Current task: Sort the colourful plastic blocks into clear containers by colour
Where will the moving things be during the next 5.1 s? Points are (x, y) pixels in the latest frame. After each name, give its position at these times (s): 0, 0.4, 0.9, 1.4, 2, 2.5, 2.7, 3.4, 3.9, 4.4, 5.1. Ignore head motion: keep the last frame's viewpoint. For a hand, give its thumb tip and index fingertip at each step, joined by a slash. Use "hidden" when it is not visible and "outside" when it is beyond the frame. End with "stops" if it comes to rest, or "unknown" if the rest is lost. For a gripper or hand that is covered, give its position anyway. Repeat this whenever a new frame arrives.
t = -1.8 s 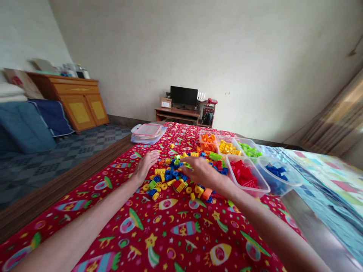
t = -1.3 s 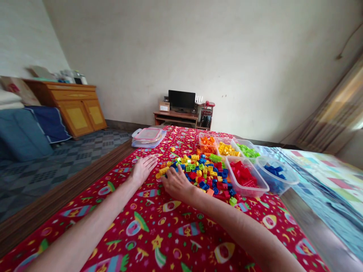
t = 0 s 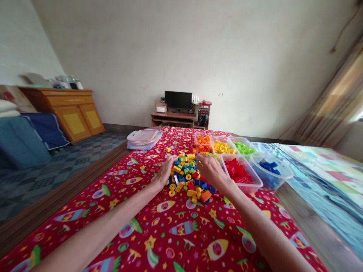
small orange block: hidden hidden hidden hidden (193, 151) (198, 130) hidden hidden hidden hidden hidden
small orange block: hidden hidden hidden hidden hidden hidden hidden hidden (201, 153) (206, 134) hidden
left hand: (173, 159)/(178, 159) (169, 146)/(172, 146) (186, 151)/(190, 153) (191, 149)/(192, 149) (193, 152)/(190, 153) (198, 133)/(197, 126) (203, 135)/(204, 131) (202, 154)/(201, 156) (200, 152)/(200, 154) (206, 133)/(204, 131) (196, 158)/(196, 155)
right hand: (201, 162)/(198, 166) (215, 149)/(210, 150) (219, 144)/(214, 147) (222, 142)/(218, 144) (229, 138)/(224, 142) (230, 137)/(225, 141) (231, 137)/(226, 141) (228, 139)/(223, 144) stops

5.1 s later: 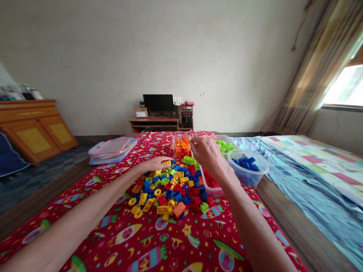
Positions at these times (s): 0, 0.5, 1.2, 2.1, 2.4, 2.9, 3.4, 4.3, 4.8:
handful of yellow blocks: hidden hidden hidden (171, 179) (173, 174) (184, 158) (182, 175) hidden hidden
left hand: (172, 166)/(174, 162) (168, 166)/(173, 162) (169, 162)/(172, 155) (157, 166)/(161, 165) (152, 166)/(158, 167) stops
right hand: (195, 144)/(193, 150) (191, 148)/(190, 153) (187, 152)/(187, 156) (171, 184)/(168, 176) (180, 175)/(176, 171) (185, 159)/(186, 158) (185, 174)/(180, 173) (182, 167)/(181, 172) (184, 174)/(181, 169)

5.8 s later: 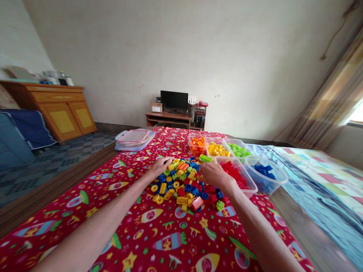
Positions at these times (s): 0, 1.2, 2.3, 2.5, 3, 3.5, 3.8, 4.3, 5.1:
handful of yellow blocks: (199, 175) (200, 162) (197, 170) (200, 167) (212, 148) hidden hidden hidden hidden
left hand: (173, 160)/(175, 161) (174, 159)/(176, 162) (174, 159)/(176, 162) (174, 159)/(176, 161) (173, 160)/(175, 161) (172, 160)/(175, 161) (172, 160)/(175, 161) (172, 160)/(175, 161) (182, 179)/(185, 174)
right hand: (201, 177)/(201, 175) (195, 152)/(193, 159) (188, 159)/(188, 167) (198, 147)/(189, 162) (210, 136)/(208, 150) (212, 134)/(211, 141) (185, 162)/(186, 166) (194, 170)/(188, 166) (191, 178)/(186, 166)

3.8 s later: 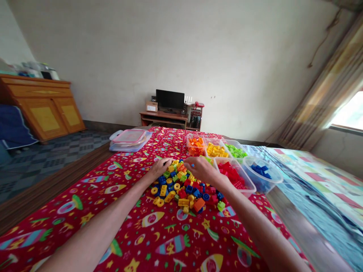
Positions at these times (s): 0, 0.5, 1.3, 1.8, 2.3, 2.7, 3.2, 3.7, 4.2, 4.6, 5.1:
handful of yellow blocks: hidden hidden hidden (193, 173) (199, 167) (192, 176) (195, 168) (192, 168) (190, 166) (200, 163) (213, 143)
left hand: (171, 161)/(174, 162) (172, 161)/(174, 162) (182, 180)/(185, 175) (176, 167)/(179, 166) (182, 172)/(184, 172) (182, 173)/(183, 172) (185, 158)/(178, 166) (194, 164)/(189, 169) (187, 158)/(186, 170) (185, 158)/(185, 166) (168, 155)/(170, 159)
right hand: (187, 163)/(186, 167) (195, 172)/(188, 168) (192, 179)/(186, 168) (194, 178)/(191, 171) (197, 170)/(195, 168) (194, 178)/(190, 175) (195, 171)/(193, 167) (187, 172)/(184, 165) (188, 171)/(187, 168) (197, 165)/(199, 169) (210, 140)/(211, 135)

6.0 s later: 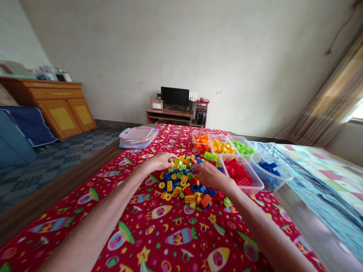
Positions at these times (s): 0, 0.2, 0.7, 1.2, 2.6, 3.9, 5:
handful of yellow blocks: hidden (195, 175) (192, 167) (186, 173) (191, 163) hidden hidden
left hand: (172, 166)/(177, 160) (173, 165)/(177, 162) (179, 166)/(181, 165) (174, 176)/(175, 177) (189, 172)/(195, 154) (173, 158)/(176, 159) (173, 159)/(176, 159)
right hand: (196, 175)/(191, 173) (196, 178)/(192, 177) (191, 170)/(191, 170) (189, 175)/(185, 175) (186, 164)/(188, 170) (206, 148)/(204, 152) (204, 169)/(196, 163)

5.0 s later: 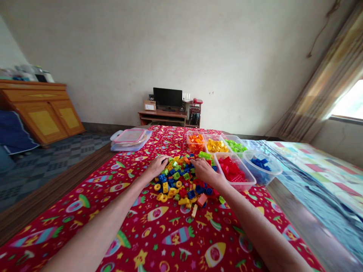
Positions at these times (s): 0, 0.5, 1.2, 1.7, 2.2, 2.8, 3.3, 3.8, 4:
handful of blue blocks: hidden hidden (192, 165) (194, 162) (189, 167) (193, 161) (192, 168) (189, 175) (194, 164)
long yellow block: (183, 201) (183, 201) (183, 201) (183, 201) (184, 205) (182, 221) stops
left hand: (168, 160)/(171, 160) (167, 160)/(171, 159) (168, 160)/(171, 159) (173, 165)/(175, 164) (174, 170)/(178, 170) (181, 166)/(186, 164) (182, 172)/(183, 172) (179, 177)/(183, 176) (178, 175)/(181, 176)
right hand: (199, 169)/(191, 163) (197, 171)/(192, 167) (191, 169)/(190, 164) (192, 164)/(190, 163) (190, 172)/(186, 170) (192, 158)/(192, 156) (188, 169)/(191, 172) (186, 180)/(187, 180) (190, 167)/(192, 173)

